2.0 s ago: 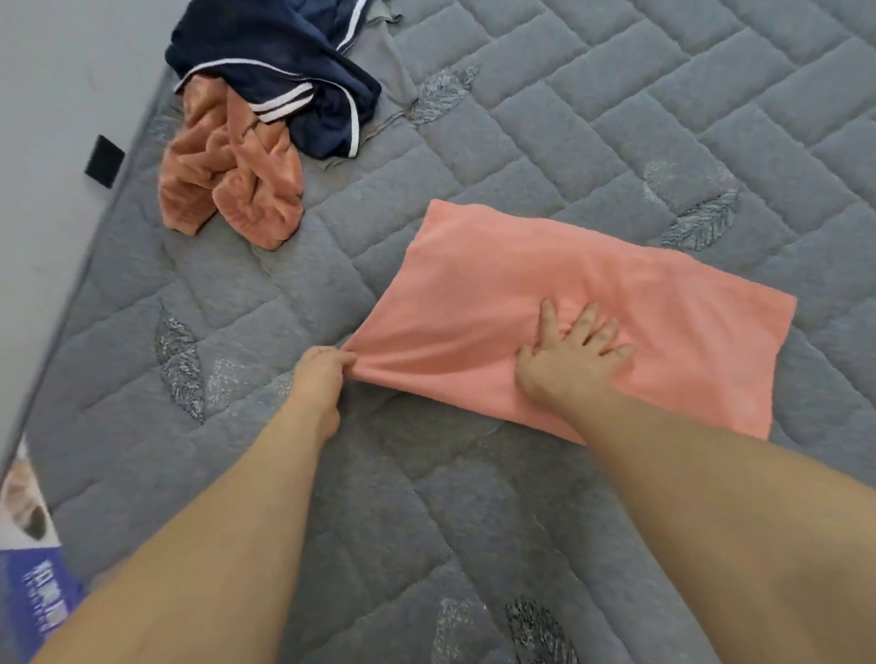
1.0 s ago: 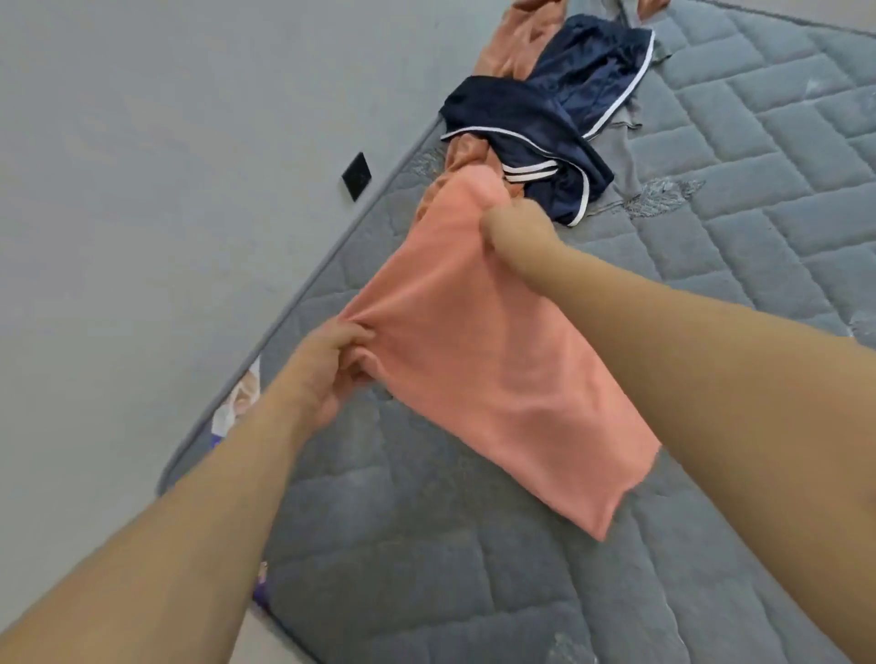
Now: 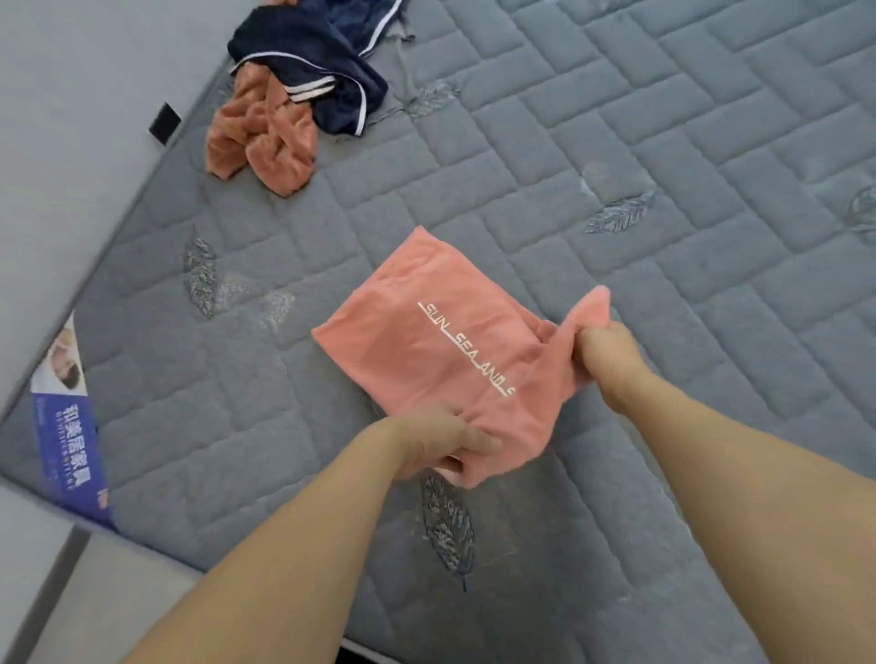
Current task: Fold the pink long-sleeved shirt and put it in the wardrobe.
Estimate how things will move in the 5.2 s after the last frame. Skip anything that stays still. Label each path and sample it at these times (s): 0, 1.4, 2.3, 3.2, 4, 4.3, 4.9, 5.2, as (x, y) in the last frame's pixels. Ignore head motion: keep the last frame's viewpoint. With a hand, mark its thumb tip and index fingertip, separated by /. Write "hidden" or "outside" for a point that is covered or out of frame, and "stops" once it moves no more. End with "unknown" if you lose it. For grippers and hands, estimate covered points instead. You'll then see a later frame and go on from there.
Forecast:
pink long-sleeved shirt: (458, 356) (429, 334) (325, 272) hidden hidden hidden hidden hidden
left hand: (496, 451)/(492, 438) (424, 368)/(404, 332) (217, 305)/(224, 301) unknown
right hand: (580, 316)/(570, 336) (436, 266)/(468, 266) (300, 180)/(310, 191) unknown

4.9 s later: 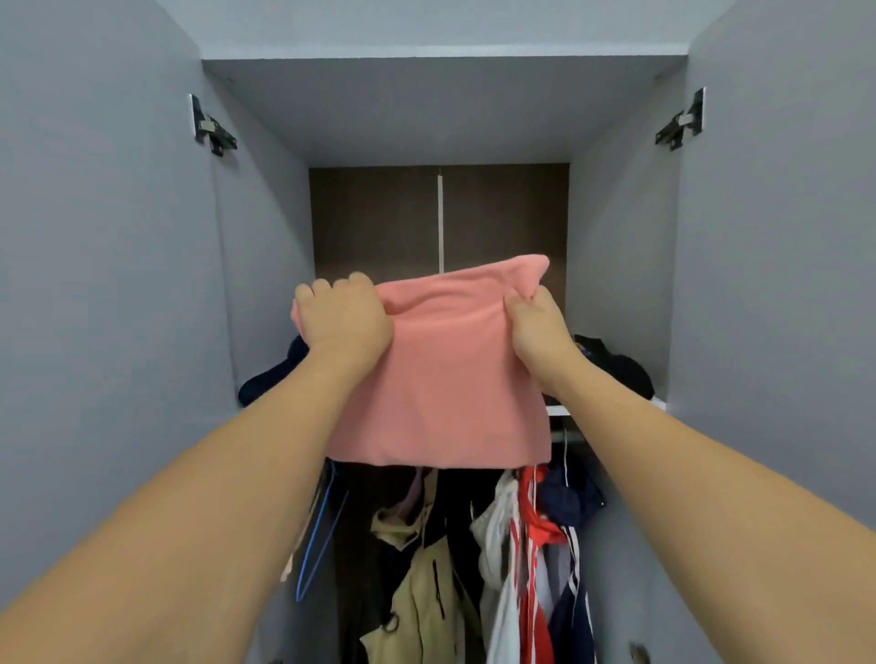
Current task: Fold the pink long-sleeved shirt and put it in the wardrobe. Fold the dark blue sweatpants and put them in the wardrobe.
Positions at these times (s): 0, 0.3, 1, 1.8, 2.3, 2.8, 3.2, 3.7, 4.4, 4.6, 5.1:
pink long-sleeved shirt: (438, 370) (458, 288) (515, 288) (525, 339) (528, 327) (528, 327) (528, 327) (528, 327) hidden hidden hidden
left hand: (359, 310)/(359, 301) (404, 242)/(403, 236) (482, 256)/(477, 257) (515, 334)/(511, 331) (505, 304)/(496, 302) (501, 289)/(494, 276) (575, 256)/(569, 230) outside unknown
right hand: (514, 294)/(509, 289) (519, 228)/(517, 230) (544, 249)/(549, 250) (536, 326)/(541, 333) (534, 307)/(542, 311) (549, 292)/(560, 269) (656, 272)/(674, 231) unknown

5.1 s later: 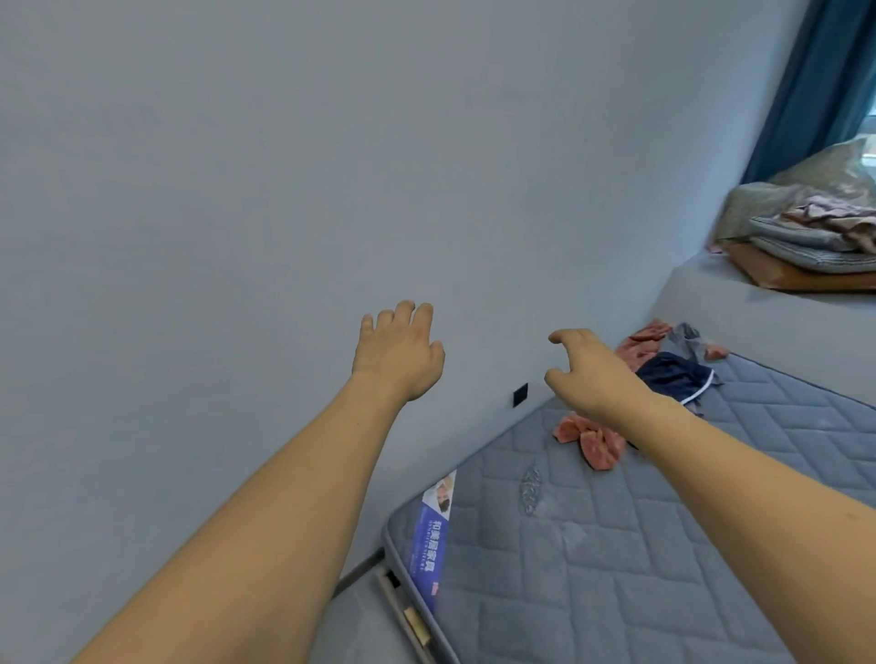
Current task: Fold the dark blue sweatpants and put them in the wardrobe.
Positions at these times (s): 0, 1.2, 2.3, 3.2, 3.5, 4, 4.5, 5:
dark blue sweatpants with white stripes: (673, 378) (640, 400) (629, 437) (637, 590) (646, 640) (627, 646) (644, 636) (809, 642)
left hand: (433, 339)/(423, 307) (635, 451)/(643, 438) (619, 501)/(619, 496) outside (602, 594)/(594, 569) (563, 588)/(559, 594) (605, 529)/(611, 537) (748, 606)/(729, 565)
right hand: (551, 366)/(552, 332) (653, 471)/(670, 460) (664, 459)/(662, 454) outside outside (665, 615)/(670, 622) (707, 576)/(698, 568) outside

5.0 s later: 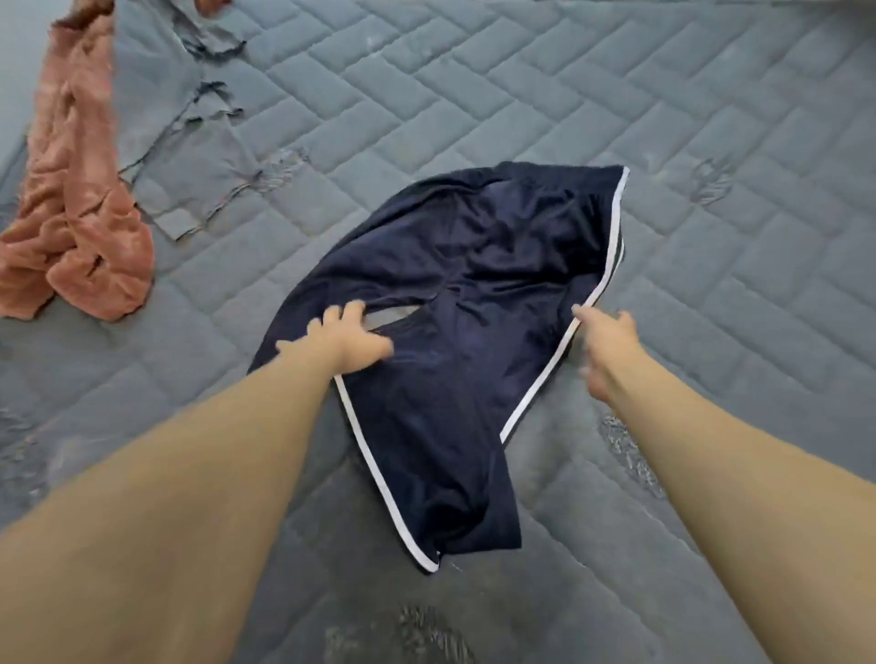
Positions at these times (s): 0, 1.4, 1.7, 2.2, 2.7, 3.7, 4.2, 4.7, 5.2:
dark blue sweatpants with white stripes: (458, 322) (339, 361) (144, 402) (262, 371) (173, 399) (270, 379) (327, 389) (278, 415) (231, 451)
left hand: (390, 345)/(356, 304) (95, 570)/(90, 584) outside (1, 550)/outside outside (6, 614)/(12, 574) (327, 456)/(320, 474) outside outside
right hand: (567, 312)/(605, 310) (181, 528)/(183, 483) (122, 489)/(143, 442) (169, 501)/(184, 448) (51, 508)/(14, 455) (212, 433)/(218, 393) (428, 433)/(455, 396) (216, 578)/(229, 504) (249, 546)/(255, 512)

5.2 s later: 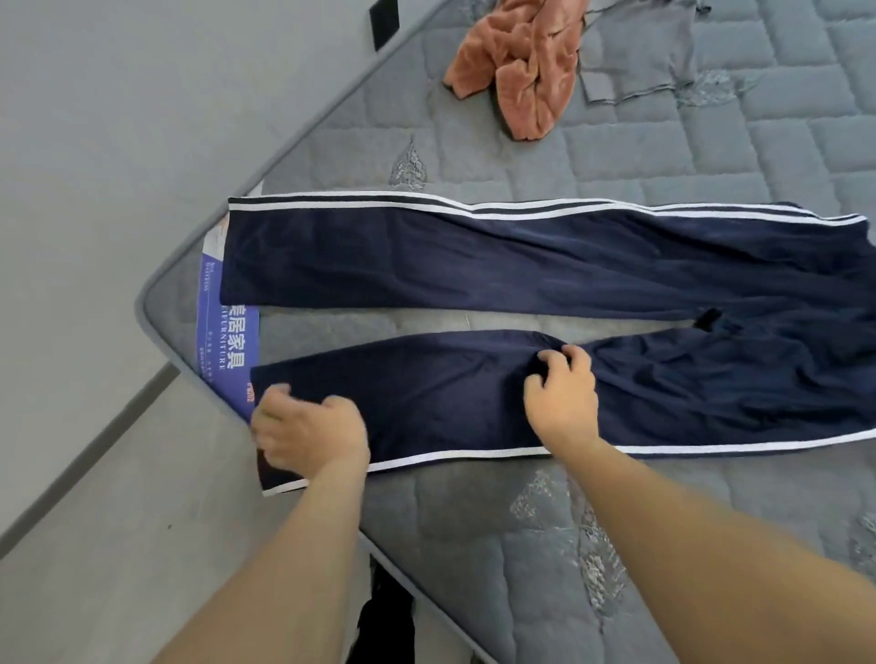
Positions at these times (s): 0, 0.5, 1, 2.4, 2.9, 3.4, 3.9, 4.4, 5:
dark blue sweatpants with white stripes: (630, 308) (632, 305) (633, 303) (581, 292) (567, 291) (527, 291) (531, 312) (556, 300) (583, 307)
left hand: (318, 414)/(277, 401) (710, 327)/(679, 327) (714, 398)/(711, 361) (454, 343)/(449, 333) (366, 359)/(355, 354) (277, 224)/(273, 200) (512, 215)/(506, 203) (549, 194)/(546, 185) (715, 245)/(684, 215)

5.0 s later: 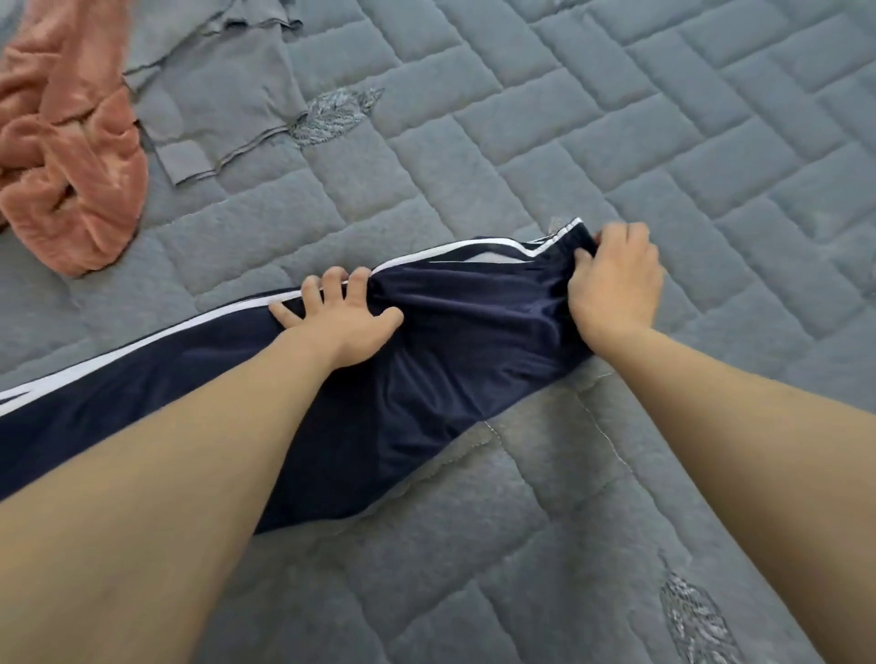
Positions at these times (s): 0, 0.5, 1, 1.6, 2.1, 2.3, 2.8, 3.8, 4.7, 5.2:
dark blue sweatpants with white stripes: (363, 383) (307, 398) (296, 401) (296, 401) (228, 439) (255, 432) (349, 350) (413, 361) (456, 335) (445, 340)
left hand: (394, 309)/(363, 275) (391, 291)/(360, 284) (189, 468)/(158, 412) outside outside outside (357, 369)/(319, 388) (220, 346)/(174, 331) (207, 342)/(193, 336) (159, 370)/(157, 364)
right hand: (584, 249)/(605, 242) (531, 265)/(576, 231) (350, 402)/(388, 350) outside outside outside (369, 222)/(331, 212) (426, 344)/(481, 305) (290, 472)/(303, 459) (288, 511)/(291, 504)

